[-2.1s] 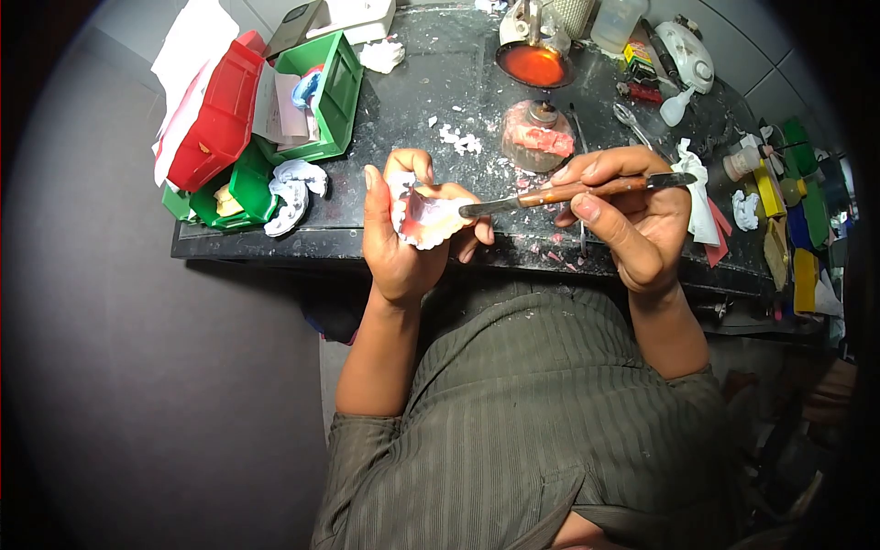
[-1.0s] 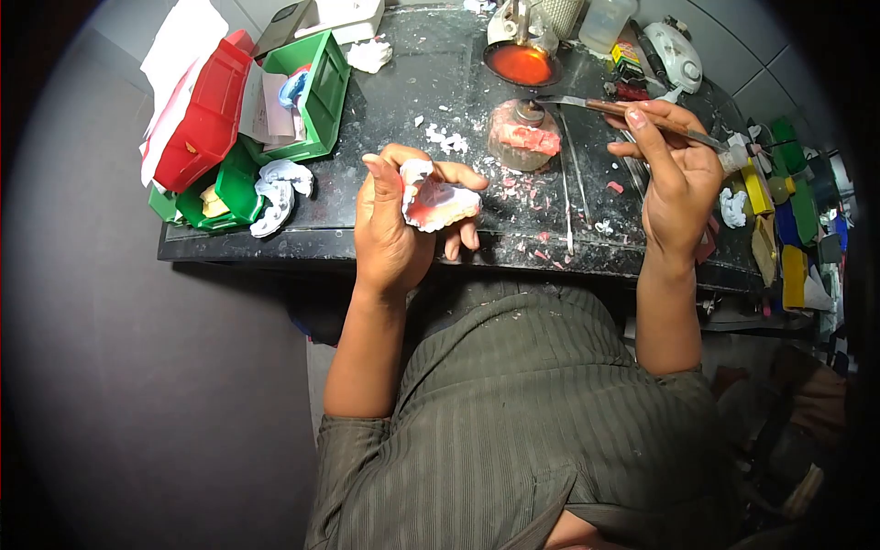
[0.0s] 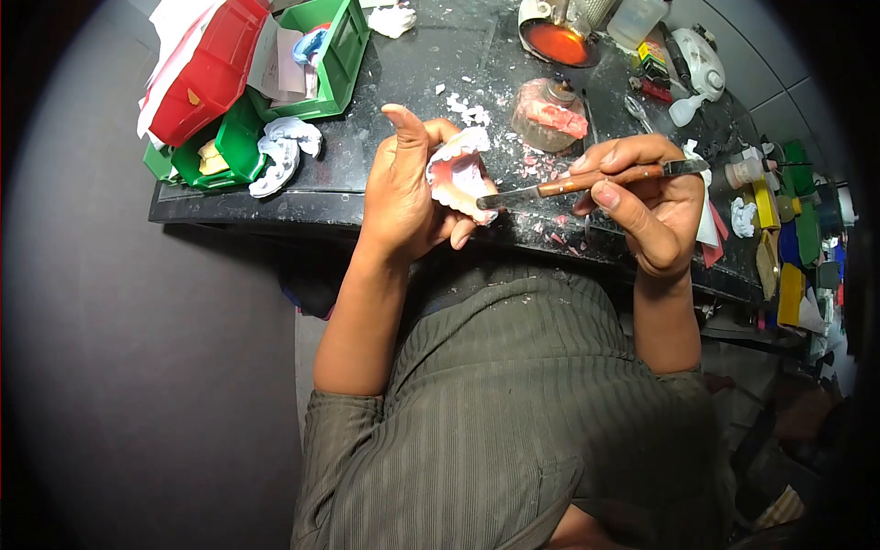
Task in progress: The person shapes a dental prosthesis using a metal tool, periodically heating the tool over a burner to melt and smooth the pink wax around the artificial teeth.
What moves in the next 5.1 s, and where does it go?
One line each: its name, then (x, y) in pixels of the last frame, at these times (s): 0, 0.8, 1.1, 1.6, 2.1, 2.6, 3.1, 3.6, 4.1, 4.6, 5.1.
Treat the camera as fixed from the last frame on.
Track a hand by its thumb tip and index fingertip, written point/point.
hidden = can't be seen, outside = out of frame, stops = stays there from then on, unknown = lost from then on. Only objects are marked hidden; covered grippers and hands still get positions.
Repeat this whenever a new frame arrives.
pink wax denture on white plaster cast: (459, 177) (459, 175) (456, 175) (436, 166) (443, 145) (458, 126) (453, 121) (451, 128) (437, 130) (465, 160) (479, 170)
wooden-handled wax knife: (594, 180) (602, 184) (616, 185) (646, 110) (656, 114) (657, 144) (650, 151) (629, 148) stops
flat-handled steel scalpel: hidden hidden hidden hidden hidden hidden hidden hidden (653, 171) (668, 182) (739, 188)
crumpled white tissue: (705, 217) (705, 217) (705, 217) (705, 217) (705, 217) (705, 217) (705, 217) (705, 217) (705, 217) (705, 217) (695, 172)
left hand: (383, 104)/(462, 163) (380, 100)/(460, 164) (373, 104)/(463, 159) (351, 108)/(451, 143) (368, 106)/(456, 91) (430, 130)/(461, 91) (369, 107)/(493, 116) (375, 106)/(479, 105) (362, 109)/(447, 86) (375, 137)/(468, 113) (379, 142)/(488, 159)
right hand: (605, 188)/(606, 162) (611, 195)/(616, 169) (634, 190)/(634, 164) (665, 118)/(659, 104) (680, 118)/(671, 108) (657, 119)/(659, 142) (646, 123)/(659, 157) (632, 181)/(642, 182) (672, 218)/(676, 207) (699, 229)/(701, 222) (724, 205)/(721, 193)

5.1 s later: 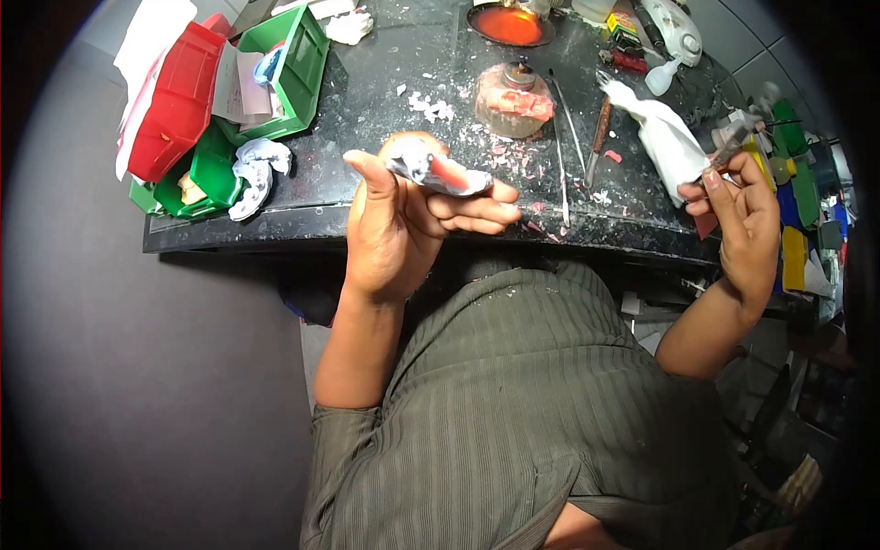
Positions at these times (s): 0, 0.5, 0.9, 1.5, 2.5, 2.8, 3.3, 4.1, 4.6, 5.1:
pink wax denture on white plaster cast: (435, 169) (442, 173) (448, 175) (465, 183) (480, 197) (479, 193) (481, 192) (466, 196) (455, 175) (454, 174)
flat-handled steel scalpel: (725, 153) (772, 151) (793, 186) (616, 226) (584, 219) (583, 221) (584, 218) (582, 211) (616, 191) (597, 224)
crumpled white tissue: (665, 140) (701, 170) (669, 138) stops
left hand: (331, 157)/(444, 156) (352, 151)/(447, 142) (373, 159)/(447, 137) (408, 144)/(471, 155) (433, 146)/(478, 166) (433, 144)/(475, 168) (433, 143)/(475, 169) (434, 133)/(492, 172) (396, 148)/(466, 150) (385, 172)/(441, 143)
right hand: (709, 172)/(705, 160) (738, 153)/(739, 141) (771, 141)/(766, 129) (560, 219)/(555, 201) (531, 223)/(524, 216) (528, 224)/(523, 216) (530, 225)/(525, 217) (529, 222)/(523, 222) (570, 189)/(555, 174) (540, 204)/(533, 191)

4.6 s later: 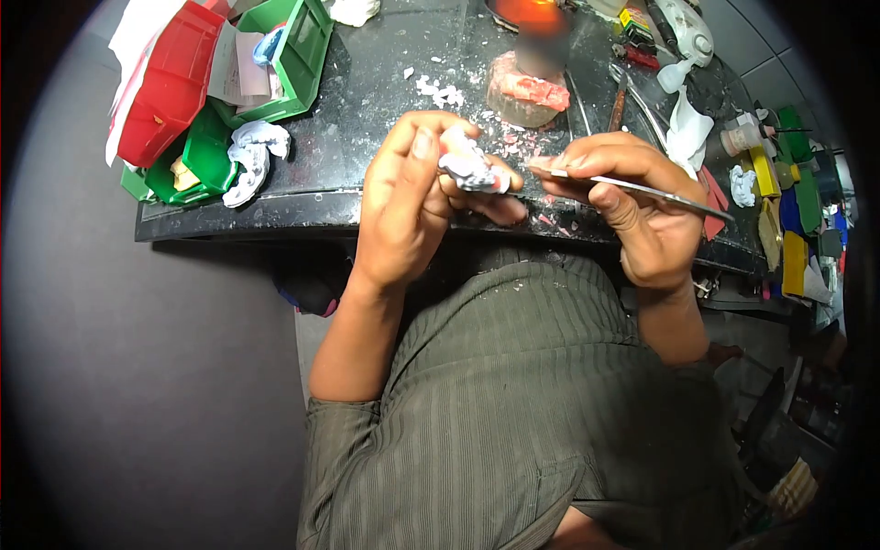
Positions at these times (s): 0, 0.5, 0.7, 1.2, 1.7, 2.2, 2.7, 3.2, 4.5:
pink wax denture on white plaster cast: (469, 162) (468, 161) (459, 159) (465, 173) (482, 175) (482, 174) (445, 166) (476, 179) (475, 190)
flat-handled steel scalpel: (638, 188) (618, 221) (625, 208) (598, 231) (579, 221) (580, 227) (669, 172) (619, 234) (582, 266)
left hand: (407, 130)/(480, 136) (394, 156)/(455, 128) (371, 146)/(456, 129) (443, 103)/(492, 159) (471, 108)/(498, 182) (470, 108)/(497, 183) (374, 114)/(477, 145) (487, 225)/(458, 137) (491, 242)/(442, 153)
right hand: (593, 183)/(577, 167) (561, 197)/(552, 183) (570, 201)/(562, 185) (529, 231)/(528, 212) (506, 230)/(501, 211) (499, 238)/(496, 212) (626, 208)/(606, 172) (564, 192)/(566, 166) (528, 203)/(534, 186)

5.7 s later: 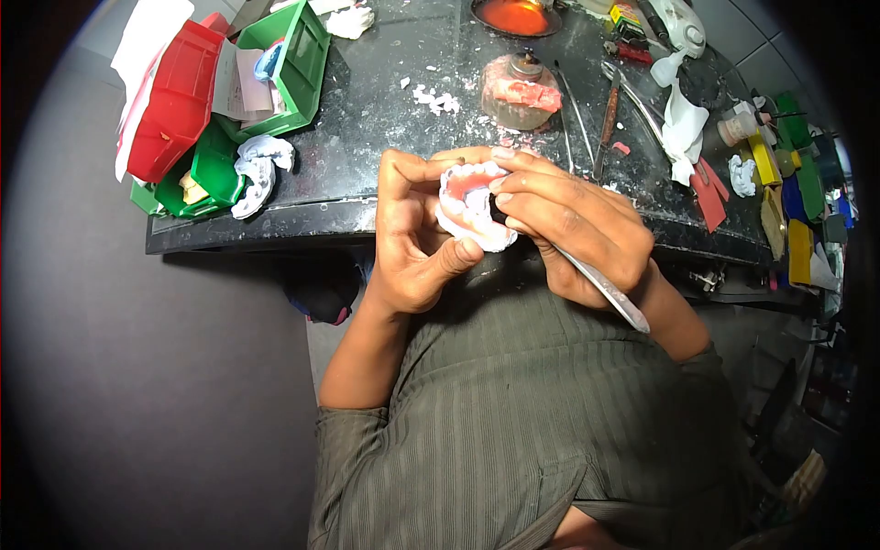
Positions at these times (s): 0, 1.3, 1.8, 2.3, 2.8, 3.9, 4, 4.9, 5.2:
pink wax denture on white plaster cast: (473, 203) (475, 206) (476, 208) (474, 209) (480, 210) (482, 210) (482, 211) (470, 198) (446, 198)
flat-handled steel scalpel: (583, 268) (580, 269) (596, 265) (583, 267) (603, 254) (602, 253) (601, 258) (632, 237) (590, 228)
left hand: (484, 254)/(442, 168) (488, 251)/(447, 171) (485, 255)/(447, 171) (484, 256)/(448, 177) (493, 261)/(454, 176) (493, 258)/(463, 178) (493, 259)/(462, 180) (419, 211)/(468, 163) (381, 165)/(472, 165)
right hand: (521, 217)/(516, 194) (521, 213)/(515, 198) (522, 222)/(520, 201) (527, 216)/(510, 197) (531, 219)/(525, 202) (529, 218)/(522, 198) (526, 221)/(521, 199) (540, 213)/(537, 194) (514, 204)/(501, 189)

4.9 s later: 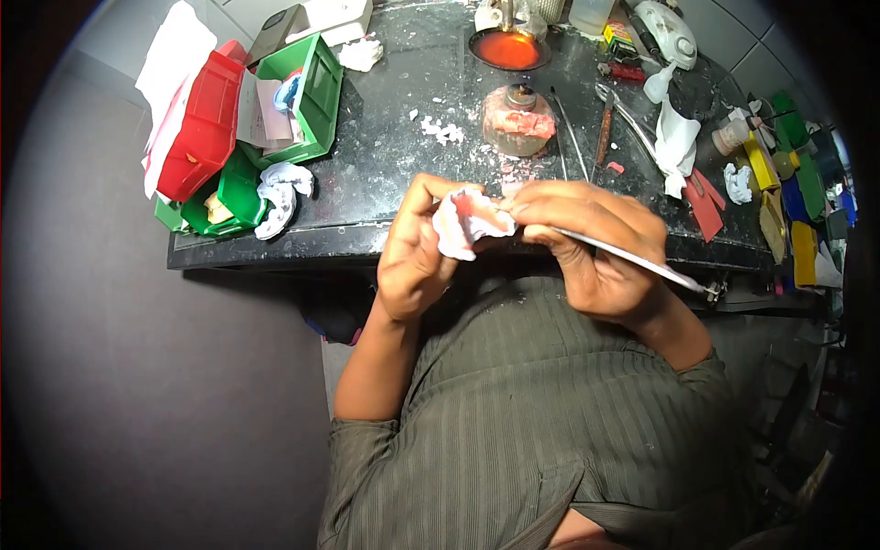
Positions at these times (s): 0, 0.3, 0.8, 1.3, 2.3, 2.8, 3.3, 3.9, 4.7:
pink wax denture on white plaster cast: (470, 221) (450, 222) (456, 220) (461, 215) (452, 221) (463, 225) (475, 226) stops
flat-handled steel scalpel: (613, 249) (575, 243) (562, 246) (562, 201) (564, 249) (568, 248) (577, 219) (566, 217) (570, 195)
left hand: (425, 234)/(468, 190) (393, 193)/(472, 192) (398, 194)/(477, 188) (377, 183)/(490, 203) (397, 168)/(477, 234) (403, 174)/(487, 236) (416, 172)/(487, 239) (417, 176)/(487, 242) (421, 179)/(490, 243)
right hand: (530, 232)/(526, 216) (508, 225)/(496, 212) (507, 223)/(491, 210) (503, 203)/(502, 198) (490, 229)/(484, 213) (490, 228)/(485, 215) (503, 218)/(499, 208) (494, 209)/(485, 193) (499, 195)/(493, 185)

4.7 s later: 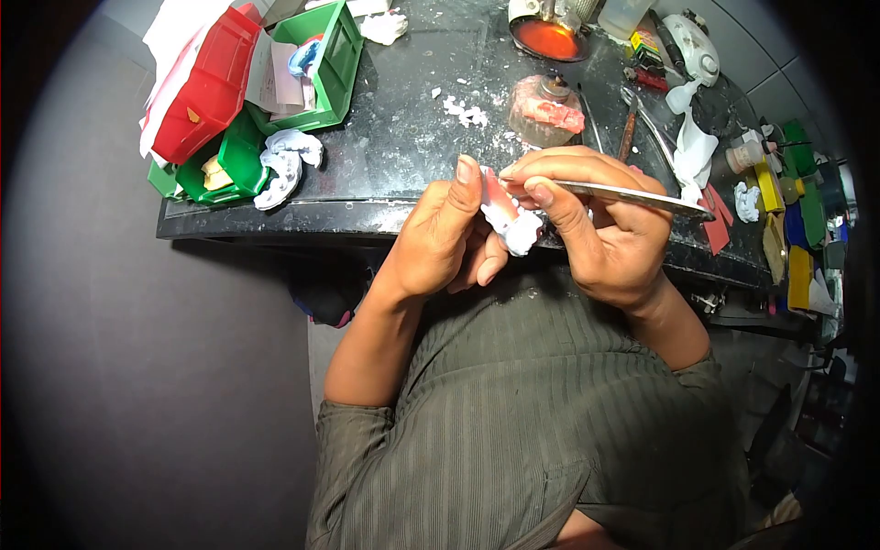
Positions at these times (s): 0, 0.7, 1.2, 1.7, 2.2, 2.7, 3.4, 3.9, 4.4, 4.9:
pink wax denture on white plaster cast: (507, 213) (501, 216) (500, 235) (468, 227) (473, 228) (487, 207) (490, 177) (489, 182) (518, 205) (524, 205)
flat-handled steel scalpel: (612, 192) (620, 200) (629, 241) (591, 271) (591, 275) (699, 180) (671, 149) (661, 155) stops
thin steel wax carver: (589, 160) (589, 160) (589, 160) (589, 160) (589, 160) (589, 160) (589, 160) (616, 174) (704, 182) (636, 226)
left hand: (452, 156)/(514, 232) (449, 152)/(513, 236) (446, 168)/(509, 248) (425, 150)/(495, 206) (430, 157)/(495, 215) (419, 167)/(498, 193) (447, 170)/(488, 131) (523, 238)/(488, 128) (543, 253)/(510, 130) (545, 248)/(534, 151)
right hand: (538, 183)/(532, 172) (544, 192)/(538, 184) (546, 234)/(542, 218) (519, 254)/(518, 230) (525, 260)/(520, 244) (620, 194)/(612, 199) (672, 182)/(686, 189) (638, 218)/(639, 205) (664, 205)/(661, 194) (576, 234)/(572, 223)

